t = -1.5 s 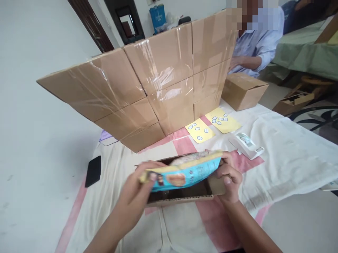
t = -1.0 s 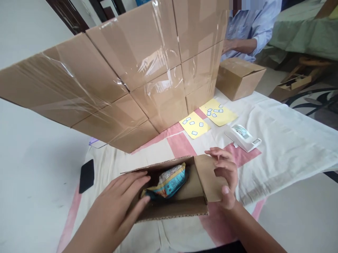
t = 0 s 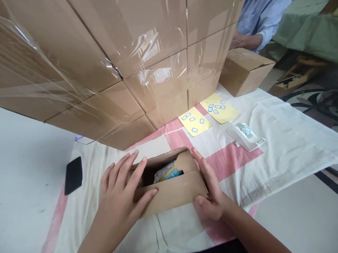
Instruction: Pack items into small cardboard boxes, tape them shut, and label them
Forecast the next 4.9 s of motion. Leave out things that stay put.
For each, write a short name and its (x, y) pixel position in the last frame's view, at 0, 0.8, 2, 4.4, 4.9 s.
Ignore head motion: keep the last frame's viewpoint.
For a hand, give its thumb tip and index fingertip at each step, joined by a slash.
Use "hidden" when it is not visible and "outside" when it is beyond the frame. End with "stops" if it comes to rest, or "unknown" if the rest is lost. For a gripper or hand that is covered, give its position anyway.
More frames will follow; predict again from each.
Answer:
left hand: (147, 186)/(146, 163) (167, 201)/(164, 175) (168, 203)/(164, 176) unknown
right hand: (196, 201)/(202, 160) (262, 129)/(254, 133) (252, 138)/(263, 141) (264, 142)/(279, 150) (264, 144)/(275, 151)

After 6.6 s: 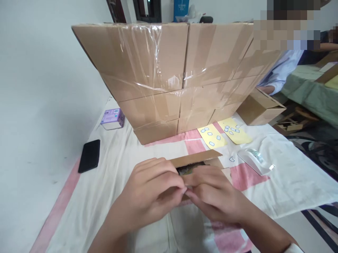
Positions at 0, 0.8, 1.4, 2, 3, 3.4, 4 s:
small cardboard box: (190, 172) (188, 176) (190, 173) (191, 168) (193, 166) (193, 164) (193, 163)
strip of clear tape: (186, 188) (168, 183) (173, 182) (173, 174) (174, 175) (174, 176) (177, 169)
left hand: (180, 182)/(184, 191) (167, 171)/(164, 174) (174, 167)/(175, 170) (171, 163)/(173, 166) (172, 168)/(174, 170) (172, 170)/(174, 171) (178, 162)/(174, 157)
right hand: (189, 189)/(195, 202) (182, 173)/(178, 158) (183, 171)/(176, 157) (186, 165)/(180, 153) (187, 162)/(180, 151) unknown

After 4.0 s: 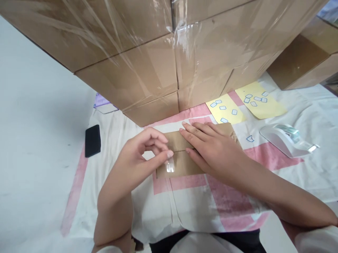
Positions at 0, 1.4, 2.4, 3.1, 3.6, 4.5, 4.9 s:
small cardboard box: (194, 151) (195, 151) (192, 157) (195, 161) (191, 153) (185, 151) (185, 151)
strip of clear tape: (170, 162) (170, 162) (152, 152) stops
yellow label sheet: (224, 110) (224, 110) (224, 110) (224, 110) (228, 108) (239, 127) (254, 138)
left hand: (171, 152)/(165, 147) (165, 155)/(168, 151) (167, 153)/(174, 140) (171, 153)/(177, 143) (177, 168)/(183, 138) (254, 142)/(253, 137) (259, 145)/(262, 135)
right hand: (188, 147)/(180, 132) (188, 148)/(180, 133) (251, 115)/(243, 111) (231, 120)/(237, 116) (242, 111)/(244, 108) (257, 141)/(254, 148) (262, 143)/(258, 150)

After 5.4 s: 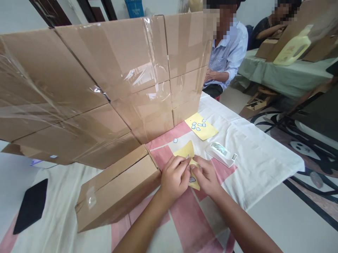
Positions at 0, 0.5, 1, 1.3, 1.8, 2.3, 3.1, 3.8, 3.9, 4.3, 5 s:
yellow label sheet: (189, 162) (190, 165) (190, 167) (190, 167) (189, 168) (190, 169) (191, 168) (179, 149) (182, 149) (180, 144) (180, 146)
small blue-edged white label: hidden hidden (189, 164) (190, 165) (188, 165) (186, 165) (185, 165) (191, 180) (188, 186) (143, 222) (164, 180)
left hand: (188, 166)/(194, 160) (187, 165)/(193, 165) (189, 166)/(190, 172) (188, 167)/(188, 173) (186, 167)/(187, 172) (183, 165)/(185, 170) (179, 162)/(181, 170) (185, 175)/(186, 184) (182, 181)/(183, 191) (134, 220)/(136, 231) (117, 214)/(102, 198)
right hand: (191, 164)/(192, 172) (193, 164)/(193, 172) (193, 167)/(193, 174) (193, 168)/(193, 174) (193, 169)/(190, 171) (195, 167)/(197, 175) (198, 163)/(200, 171) (196, 150)/(196, 147) (195, 148)/(198, 141) (185, 154)/(188, 142) (163, 182)/(166, 187)

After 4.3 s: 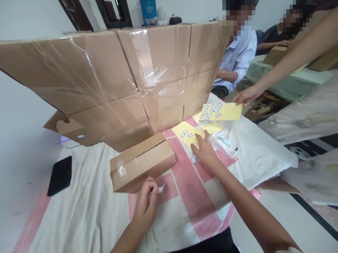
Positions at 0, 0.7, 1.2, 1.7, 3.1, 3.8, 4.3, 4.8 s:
small cardboard box: (143, 163) (142, 162) (134, 159) (135, 159) (140, 158) stops
small blue-edged white label: (161, 188) (179, 157) (171, 151) (162, 147) (166, 149) stops
left hand: (155, 186)/(156, 194) (141, 180)/(132, 165) (118, 177)/(112, 156) (121, 175)/(115, 154) (128, 174)/(124, 153) stops
right hand: (194, 143)/(196, 134) (179, 159)/(181, 163) (172, 151)/(171, 152) (163, 145)/(164, 148) (164, 148)/(167, 149) (164, 153)/(170, 152) (167, 151)/(162, 149) (168, 152)/(162, 148)

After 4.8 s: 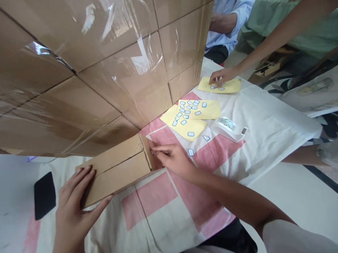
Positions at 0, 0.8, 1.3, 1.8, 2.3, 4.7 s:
small cardboard box: (119, 169) (119, 166) (121, 168) (121, 173) (128, 189) (221, 36)
left hand: (111, 190)/(94, 169) (110, 189)/(93, 170) (110, 190)/(95, 170) (109, 195)/(95, 175) (106, 212)/(70, 204) unknown
right hand: (155, 153)/(148, 149) (158, 156)/(152, 159) (159, 152)/(153, 150) (153, 190)/(138, 151) (167, 206)/(151, 177) (218, 52)/(244, 27)

